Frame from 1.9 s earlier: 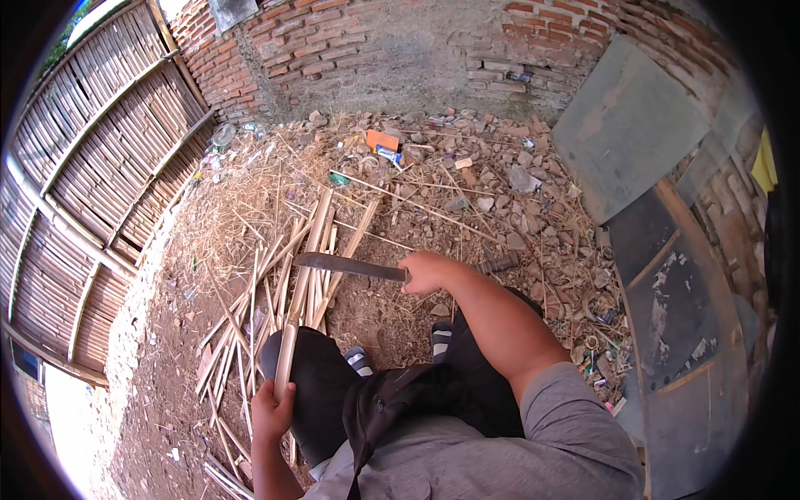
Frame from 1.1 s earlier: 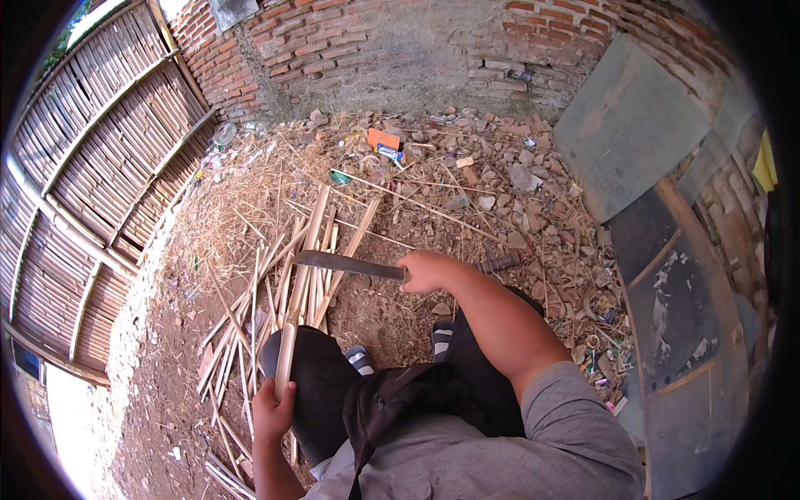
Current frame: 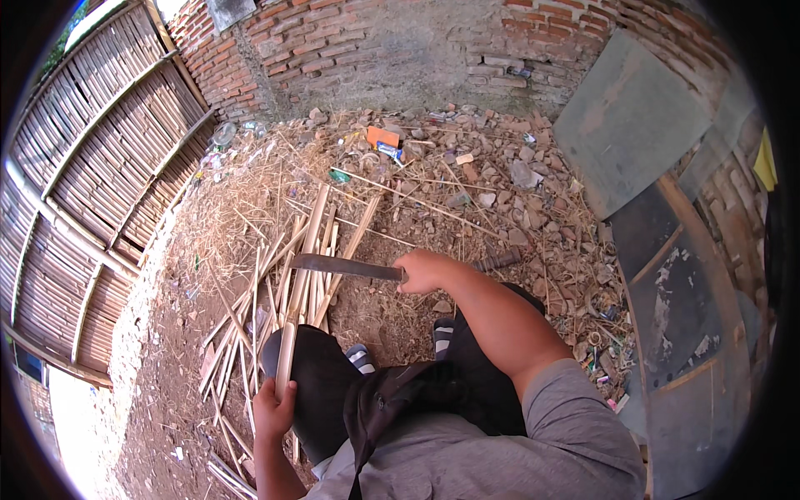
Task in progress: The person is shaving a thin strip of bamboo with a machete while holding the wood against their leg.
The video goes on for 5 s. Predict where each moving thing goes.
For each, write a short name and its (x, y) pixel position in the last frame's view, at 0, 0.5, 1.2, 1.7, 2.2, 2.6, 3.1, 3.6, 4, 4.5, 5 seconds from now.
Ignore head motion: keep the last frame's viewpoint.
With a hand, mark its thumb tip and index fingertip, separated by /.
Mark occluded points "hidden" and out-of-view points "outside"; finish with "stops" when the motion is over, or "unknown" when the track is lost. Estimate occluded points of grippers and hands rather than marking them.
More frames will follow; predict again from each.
dark steel machete: (359, 267) (358, 268) (358, 269) (355, 270) (356, 265) (362, 259) (363, 230) (372, 206) (340, 272) (339, 277) (349, 275)
long flat bamboo strip: (296, 302) (296, 302) (297, 302) (295, 302) (293, 301) (297, 303) (294, 303) (298, 298) (308, 301) (306, 302) (325, 299)
right hand: (401, 292)/(400, 276) (400, 293)/(400, 277) (400, 295)/(400, 278) (400, 297)/(398, 279) (401, 290)/(399, 275) (403, 290)/(405, 269) (404, 269)/(407, 256) (396, 247)/(414, 236) (385, 288)/(390, 270) (385, 294)/(382, 276) (395, 294)/(390, 280)

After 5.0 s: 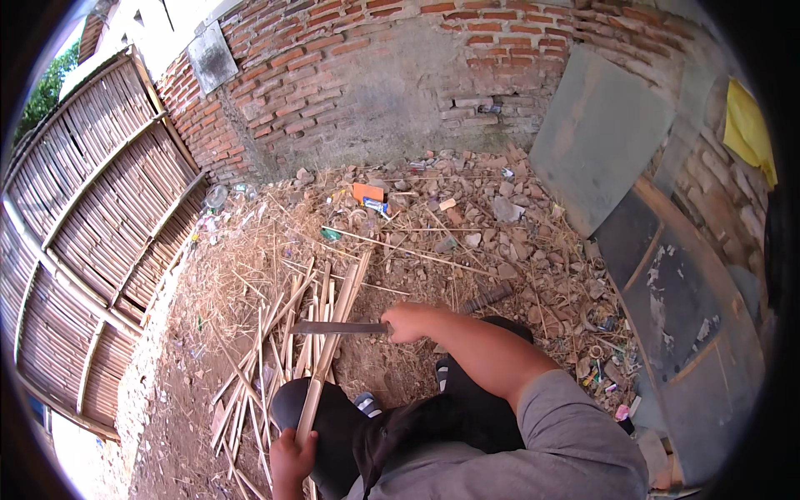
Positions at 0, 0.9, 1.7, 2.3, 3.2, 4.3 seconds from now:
dark steel machete: (349, 327) (346, 349) (352, 325) (352, 325) (353, 327) (357, 315)
right hand: (394, 340)/(388, 328) (393, 358)/(389, 345) (395, 340)/(393, 327) (392, 341)/(391, 327) (393, 346)/(392, 330) (397, 335)/(395, 323)

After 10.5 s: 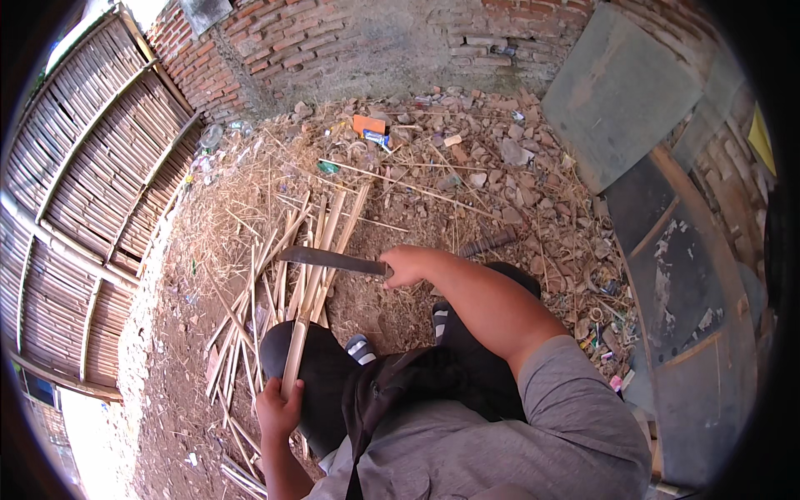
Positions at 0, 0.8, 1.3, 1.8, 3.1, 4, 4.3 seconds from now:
right hand: (387, 289)/(387, 272) (388, 293)/(387, 274) (389, 294)/(388, 276) (391, 280)/(391, 265) (388, 271)/(390, 256) (391, 272)/(392, 257) (394, 267)/(394, 251)

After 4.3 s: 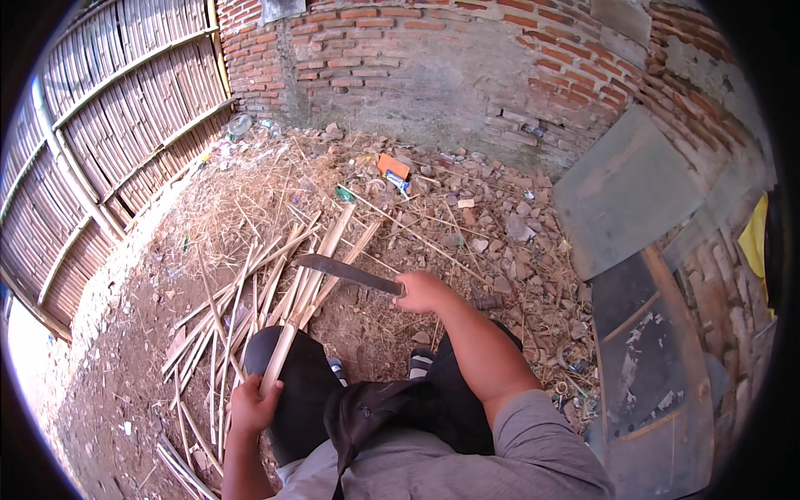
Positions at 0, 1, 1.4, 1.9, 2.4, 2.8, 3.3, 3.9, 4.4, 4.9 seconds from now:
right hand: (394, 303)/(397, 289) (389, 309)/(392, 297) (388, 312)/(392, 298) (387, 313)/(391, 299) (386, 314)/(390, 300) (387, 314)/(389, 298) (384, 316)/(387, 301) (385, 315)/(386, 301) (384, 316)/(386, 303) (391, 311)/(389, 300)

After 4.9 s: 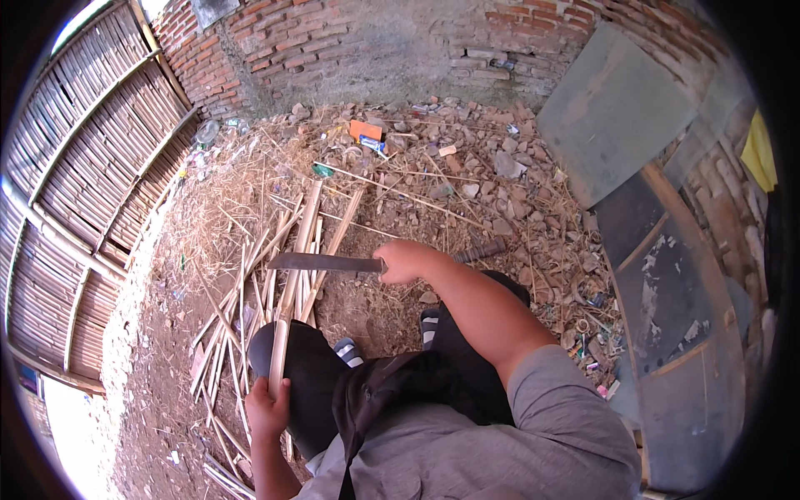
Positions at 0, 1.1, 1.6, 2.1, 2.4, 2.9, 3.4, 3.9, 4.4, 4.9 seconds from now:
dark steel machete: (336, 264) (340, 265) (332, 285) (339, 258) (337, 272) (331, 287) (345, 247) (343, 263) stops
right hand: (384, 281)/(381, 269) (384, 284)/(383, 273) (384, 295)/(378, 286) (381, 284)/(380, 269) (385, 288)/(381, 277) (381, 296)/(377, 285) (389, 277)/(387, 263) (391, 281)/(387, 270) stops

